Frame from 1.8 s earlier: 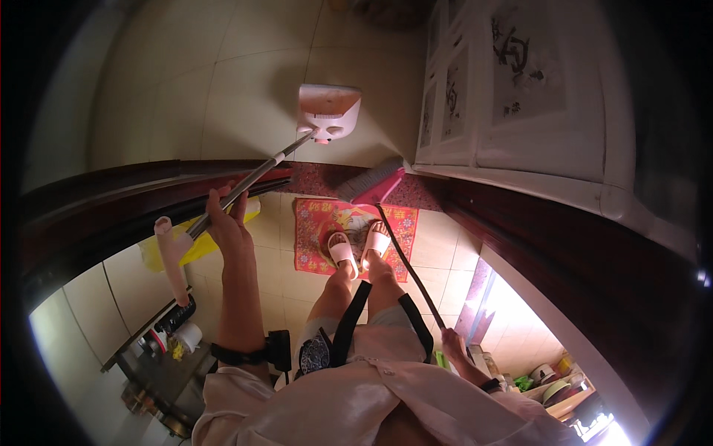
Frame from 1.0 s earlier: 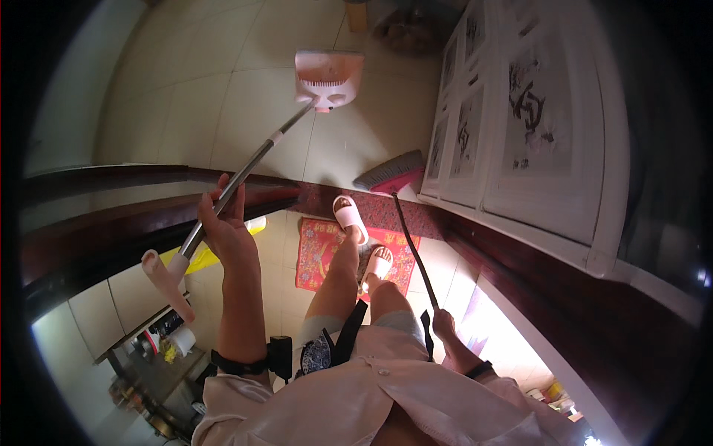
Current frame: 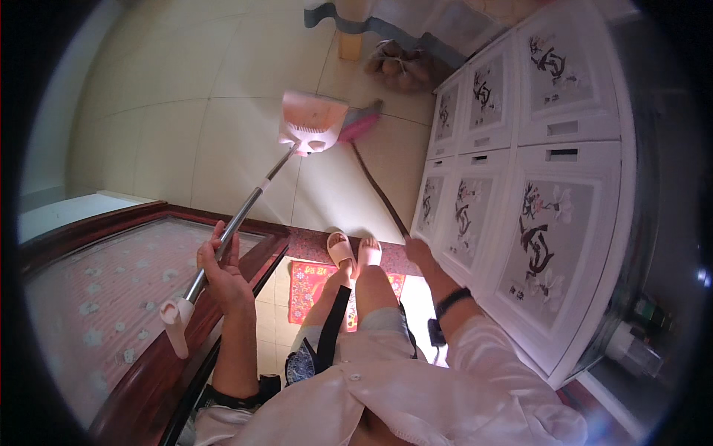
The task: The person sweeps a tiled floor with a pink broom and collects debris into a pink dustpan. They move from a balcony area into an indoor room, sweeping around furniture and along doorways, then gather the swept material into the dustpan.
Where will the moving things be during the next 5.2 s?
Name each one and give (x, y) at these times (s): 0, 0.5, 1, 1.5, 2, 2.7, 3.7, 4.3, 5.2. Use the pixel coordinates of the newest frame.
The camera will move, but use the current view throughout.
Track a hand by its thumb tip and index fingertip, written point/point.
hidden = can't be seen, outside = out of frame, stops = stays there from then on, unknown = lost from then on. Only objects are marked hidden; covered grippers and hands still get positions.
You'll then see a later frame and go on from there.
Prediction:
pink broom with wooden handle: (356, 127) (400, 118) (347, 96) (403, 122) (293, 130) (311, 128) (214, 180) (221, 81) (220, 74)
pink long-handled dustpan: (312, 123) (291, 95) (308, 70) (311, 74) (280, 64) (177, 79) (155, 106) (146, 109) (153, 95)
left hand: (205, 243)/(216, 246) (186, 204)/(197, 204) (173, 176)/(186, 176) (173, 164)/(185, 164) (153, 172)/(164, 171) (119, 179)/(128, 178) (103, 200)/(112, 198) (106, 193)/(112, 191) (106, 183)/(111, 179)
right hand: (407, 244)/(408, 244) (432, 240)/(426, 253) (421, 220)/(422, 224) (433, 258)/(427, 271) (389, 205)/(394, 209) (419, 208)/(431, 219) (312, 129)/(328, 126) (266, 7)/(274, 1) outside

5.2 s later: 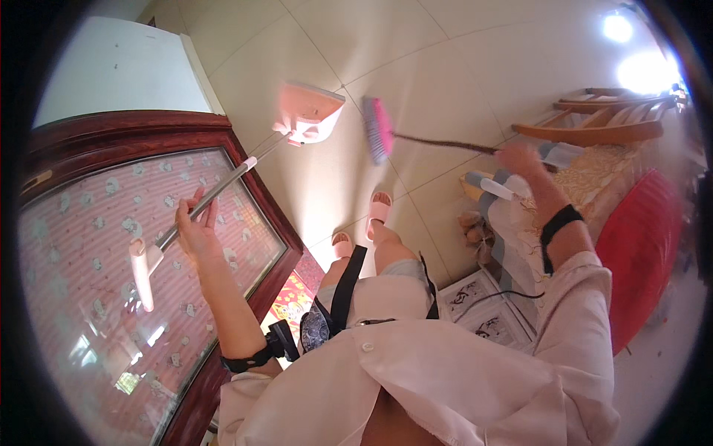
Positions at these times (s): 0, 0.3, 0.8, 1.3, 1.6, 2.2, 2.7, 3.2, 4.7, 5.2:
pink broom with wooden handle: (381, 129) (397, 110) (346, 176) (426, 70) (296, 51) (285, 94) (415, 78) (248, 83) (476, 159) (399, 239)
pink long-handled dustpan: (309, 114) (309, 116) (300, 105) (310, 125) (333, 155) (339, 152) (341, 157) (321, 137) (381, 154) (455, 146)
left hand: (180, 201)/(191, 203) (172, 212)/(184, 215) (164, 205)/(177, 207) (180, 202)/(189, 206) (219, 206)/(231, 207) (245, 214)/(254, 220) (240, 212)/(248, 209) (234, 204)/(240, 211) (253, 107)/(253, 118) (399, 26)/(378, 38)
right hand: (498, 156)/(507, 157) (521, 158)/(524, 158) (464, 186)/(474, 185) (540, 120)/(549, 124) (446, 114)/(455, 119) (403, 123)/(408, 122) (520, 151)/(519, 149) (339, 109)/(340, 108) (468, 279)/(470, 276) (333, 318)/(327, 328)

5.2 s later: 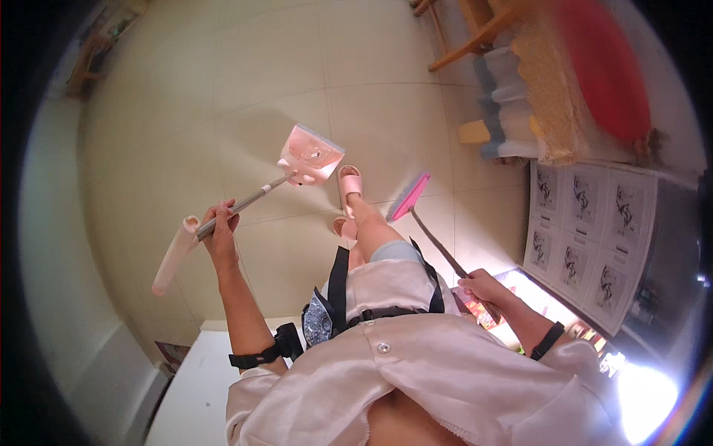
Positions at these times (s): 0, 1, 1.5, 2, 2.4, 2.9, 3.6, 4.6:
pink broom with wooden handle: (410, 198) (466, 246) (437, 220) (435, 268) (446, 264) (451, 258) (454, 274) (458, 290)
pink long-handled dustpan: (310, 156) (378, 218) (385, 244) (394, 261) (396, 262) (401, 256) (408, 279) (433, 311)
left hand: (221, 201)/(228, 212) (290, 275)/(293, 280) (294, 267)/(296, 272) (301, 259)/(300, 262) (302, 254)/(299, 258) (301, 259)/(299, 262) (322, 278)/(318, 283) (350, 301)/(343, 303)
right hand: (462, 282)/(469, 292) (483, 339)/(485, 341) (444, 354)/(442, 358) (429, 372)/(427, 377) (427, 365)/(427, 368) (435, 365)/(437, 368) (416, 356)/(410, 362) (399, 345)/(391, 347)

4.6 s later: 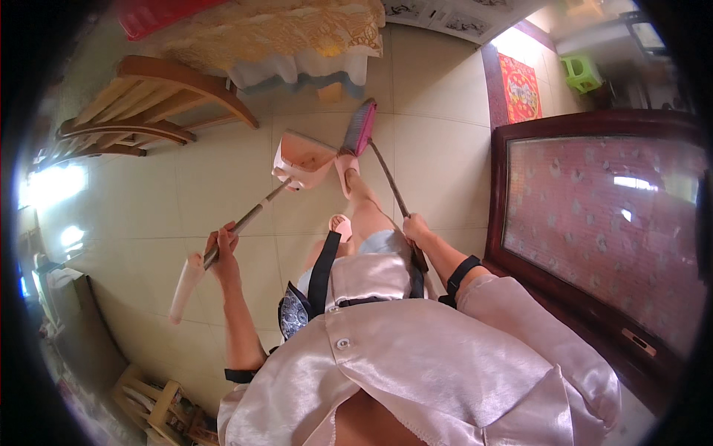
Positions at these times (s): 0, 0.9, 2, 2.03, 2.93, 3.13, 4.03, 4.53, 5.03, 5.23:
pink broom with wooden handle: (362, 129) (429, 147) (341, 128) (331, 129) (291, 124) (303, 97) (319, 109) (244, 135) (265, 150) (233, 145)
pink long-handled dustpan: (303, 161) (309, 152) (288, 151) (286, 152) (272, 156) (270, 156) (257, 169) (251, 178) (247, 186) (248, 188)
left hand: (222, 229)/(230, 237) (221, 208)/(228, 218) (221, 213)/(228, 222) (221, 214)/(227, 223) (220, 221)/(227, 226) (219, 222)/(226, 224) (222, 233)/(230, 236) (223, 242)/(231, 243) (227, 253)/(234, 254) (226, 257)/(234, 258)
right hand: (404, 217)/(403, 227) (383, 205)/(384, 211) (341, 203)/(346, 207) (336, 204)/(340, 207) (348, 169)/(353, 173) (361, 154)/(365, 153) (345, 172)/(347, 176) (299, 163)/(302, 164) (298, 191)/(301, 186) (281, 169)/(287, 166)

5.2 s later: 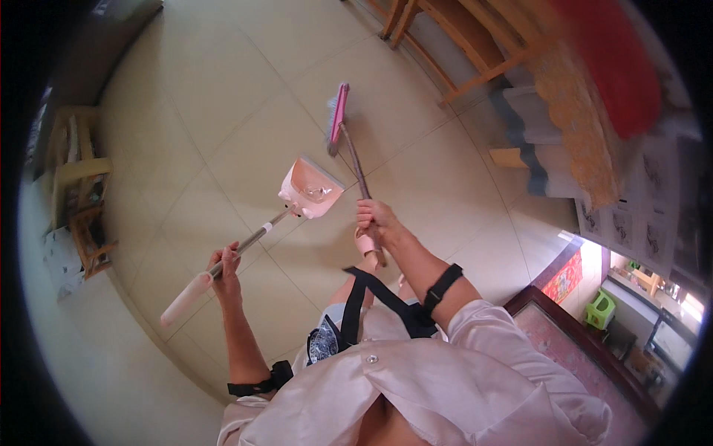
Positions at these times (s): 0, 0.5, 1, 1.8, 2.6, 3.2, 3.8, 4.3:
pink broom with wooden handle: (339, 119) (415, 146) (387, 86) (426, 65) (403, 94) (388, 103) (321, 36) (346, 31)
pink long-handled dustpan: (310, 190) (300, 184) (294, 162) (314, 150) (329, 126) (309, 146) (296, 114) (306, 84)
left hand: (225, 247)/(232, 252) (228, 254)/(236, 259) (213, 249)/(221, 254) (194, 254)/(204, 263) (282, 165)/(279, 170) (303, 189)/(301, 182) (274, 165)/(274, 167) (260, 139)/(263, 145)
right hand: (360, 202)/(371, 209) (382, 216)/(382, 218) (384, 209)/(391, 214) (383, 167)/(387, 172) (385, 215)/(394, 217) (385, 206)/(386, 216) (344, 135)/(351, 138) (358, 140)/(363, 142)

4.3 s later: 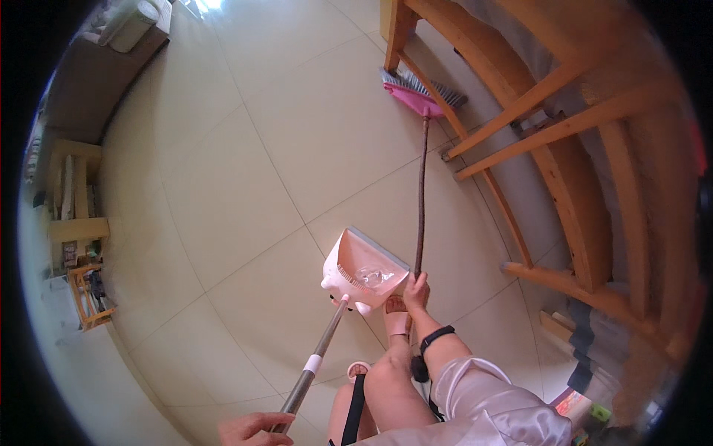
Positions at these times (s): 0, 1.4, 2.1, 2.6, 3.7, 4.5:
pink broom with wooden handle: (421, 98) (387, 250) (391, 250) (396, 190) (433, 367) (358, 366)
pink long-handled dustpan: (363, 271) (322, 411) (332, 415) (339, 391) outside (243, 441)
left hand: (283, 442)/(287, 441) (300, 426)/(289, 410) (278, 427)/(267, 415) (273, 431)/(274, 425) outside outside
right hand: (411, 274)/(418, 277) (460, 406)/(458, 418) (470, 389)/(468, 404) (491, 335)/(490, 350) (412, 410)/(418, 423) (431, 437)/outside

